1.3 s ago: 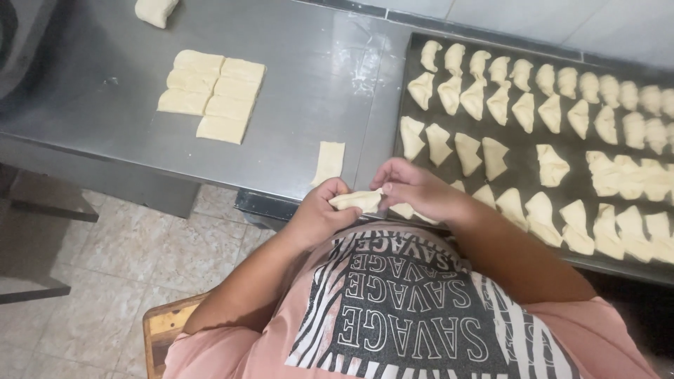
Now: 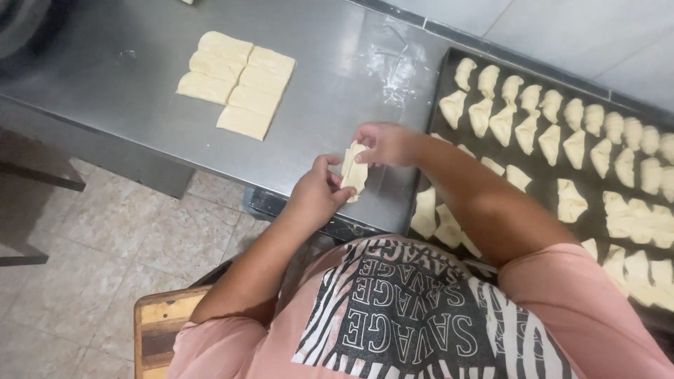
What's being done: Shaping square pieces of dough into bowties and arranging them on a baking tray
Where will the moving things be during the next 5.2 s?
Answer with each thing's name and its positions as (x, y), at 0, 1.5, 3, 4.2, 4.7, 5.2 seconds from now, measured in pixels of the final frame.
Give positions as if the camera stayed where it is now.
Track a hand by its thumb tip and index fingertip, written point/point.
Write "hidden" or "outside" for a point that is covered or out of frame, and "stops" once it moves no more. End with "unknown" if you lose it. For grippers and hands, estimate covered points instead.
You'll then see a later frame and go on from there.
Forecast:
dough piece shaped into a bowtie: (355, 168) (346, 163) (499, 205) (589, 207) (583, 209) (601, 202)
left hand: (353, 192)/(337, 165) (335, 171)/(337, 163) (481, 178)/(477, 167) (589, 191)/(595, 190) (582, 189)/(593, 186) (577, 197)/(584, 193)
right hand: (355, 161)/(357, 146) (359, 151)/(353, 149) (515, 222)/(527, 208) (597, 224)/(596, 218) (578, 206)/(581, 205) (573, 228)/(584, 219)

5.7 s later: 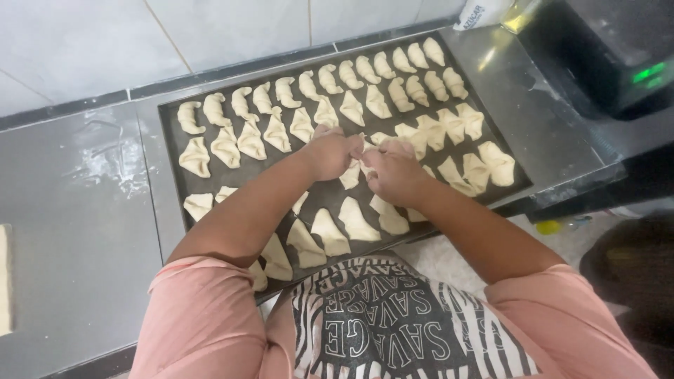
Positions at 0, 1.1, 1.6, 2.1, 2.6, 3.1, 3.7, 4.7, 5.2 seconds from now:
left hand: (354, 158)/(361, 155) (358, 172)/(364, 165) (360, 166)/(360, 166) (357, 139)/(369, 126) (338, 149)/(347, 144) (351, 164)/(354, 156) (315, 159)/(323, 147) (26, 322)/(32, 311) outside
right hand: (370, 178)/(368, 164) (365, 184)/(371, 160) (378, 183)/(374, 157) (364, 182)/(358, 168) (380, 184)/(384, 159) (421, 197)/(424, 185) (440, 214)/(446, 212) (345, 284)/(341, 274) (398, 263)/(399, 266)

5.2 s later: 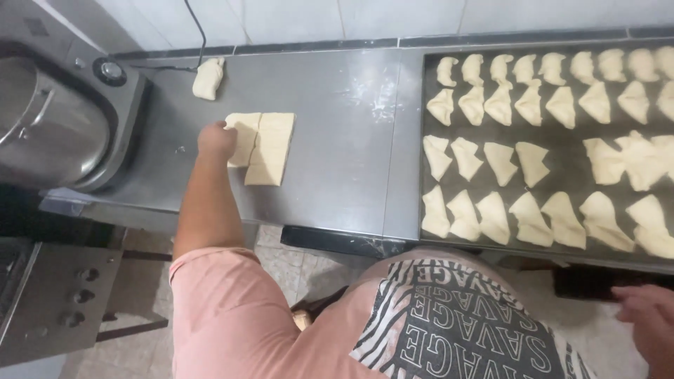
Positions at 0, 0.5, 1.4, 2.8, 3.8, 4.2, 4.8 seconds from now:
rectangular dough piece: (244, 122) (246, 120) (321, 92) (574, 165) (574, 154) stops
left hand: (231, 130)/(224, 124) (239, 119)/(223, 122) (320, 92)/(313, 73) (574, 178)/(548, 164) (630, 201)/(598, 177) (647, 194)/(600, 174) (638, 194)/(598, 177)
right hand: (617, 301)/(617, 305) (628, 307)/(615, 299) (535, 236)/(529, 227) (573, 146)/(559, 138) (616, 162)/(587, 156) (603, 165)/(569, 160) (595, 160)/(583, 158)

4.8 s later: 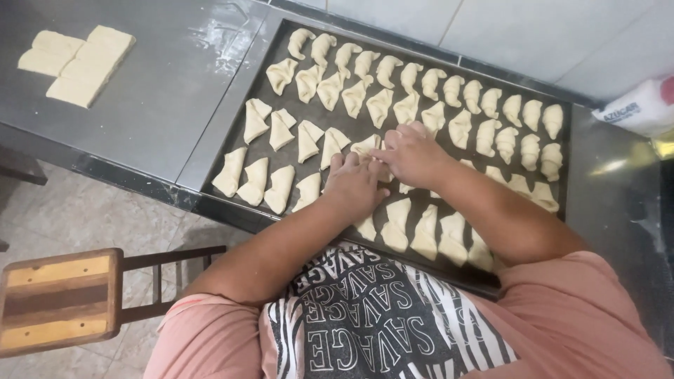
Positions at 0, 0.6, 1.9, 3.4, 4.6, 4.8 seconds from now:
dark baking tray: (405, 147) (405, 147) (405, 147) (405, 147) (387, 148) (391, 144)
left hand: (389, 193)/(373, 173) (386, 205)/(381, 181) (188, 192)/(199, 189) (200, 151)/(203, 154) (239, 131)/(237, 119) (239, 127)/(235, 111)
right hand: (385, 160)/(380, 156) (385, 174)/(387, 171) (414, 301)/(404, 301) (530, 292)/(531, 298) (547, 293)/(545, 286) (543, 301)/(546, 292)

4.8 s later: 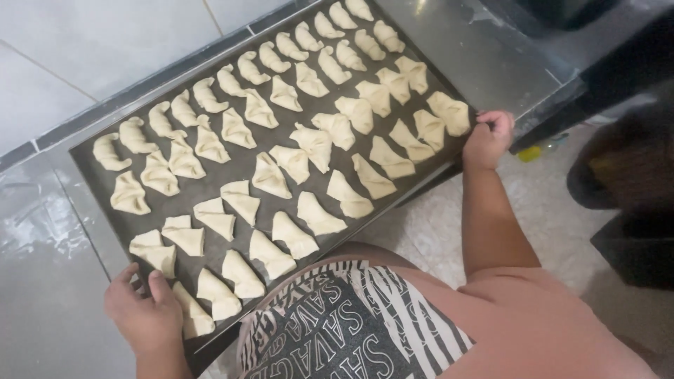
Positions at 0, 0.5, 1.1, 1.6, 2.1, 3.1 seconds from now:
dark baking tray: (279, 149) (280, 159) (282, 161) (281, 156) (284, 158) (278, 176)
left hand: (154, 276)/(133, 268) (152, 280)/(141, 272) (146, 281)/(142, 275) (155, 279)/(146, 275) (158, 276)/(147, 274) (159, 276)/(152, 278)
right hand: (484, 131)/(479, 124) (485, 133)/(484, 125) (484, 127)/(491, 133) (489, 133)/(496, 134) (491, 121)/(495, 126) (472, 252)/(483, 240)

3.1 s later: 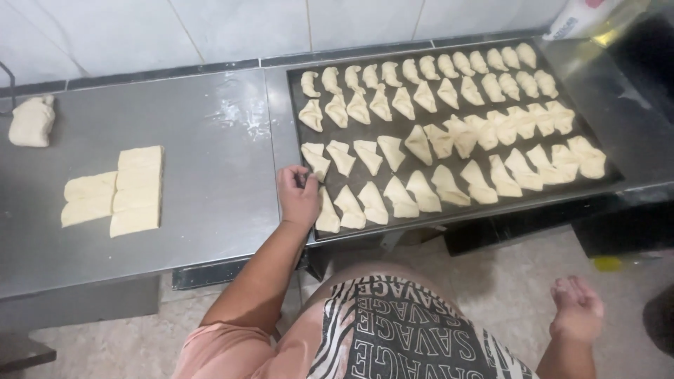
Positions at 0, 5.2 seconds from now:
rectangular dough piece: (135, 221) (249, 189)
left hand: (312, 175)/(306, 174) (239, 194)/(231, 185)

